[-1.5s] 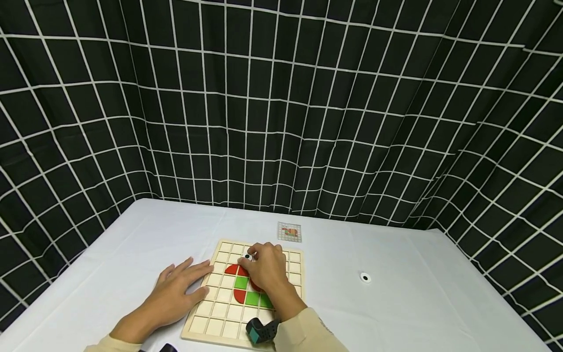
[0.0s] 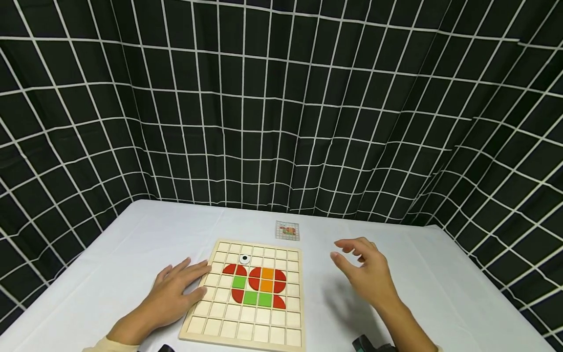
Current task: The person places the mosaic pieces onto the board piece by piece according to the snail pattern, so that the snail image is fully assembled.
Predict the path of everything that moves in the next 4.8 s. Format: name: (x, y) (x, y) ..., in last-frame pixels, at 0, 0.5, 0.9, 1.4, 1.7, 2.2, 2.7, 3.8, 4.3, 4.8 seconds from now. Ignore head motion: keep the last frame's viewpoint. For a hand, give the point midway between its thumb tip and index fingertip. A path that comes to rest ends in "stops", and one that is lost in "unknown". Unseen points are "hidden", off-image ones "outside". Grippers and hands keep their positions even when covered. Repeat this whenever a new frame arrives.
white round eye piece with black dot: (363, 275) (363, 275) (363, 275) (360, 274) (360, 275) (359, 277) (346, 264) (247, 240) (237, 245) (233, 255)
right hand: (339, 250) (374, 258) (370, 271) (365, 274) (364, 277) (363, 278) (349, 267) (251, 242) (240, 245) (236, 256)

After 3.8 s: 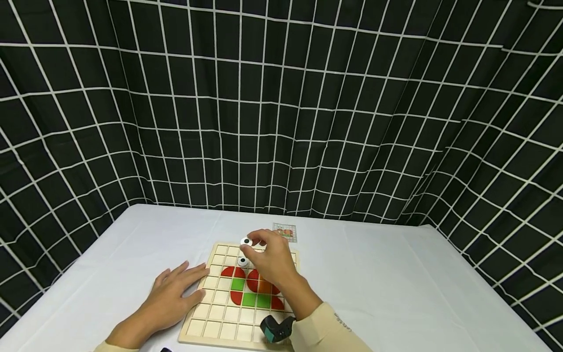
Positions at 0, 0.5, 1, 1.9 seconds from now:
white round eye piece with black dot: (246, 242) (236, 247) (231, 257) (230, 260)
right hand: (249, 243) (239, 247) (235, 258) (239, 253)

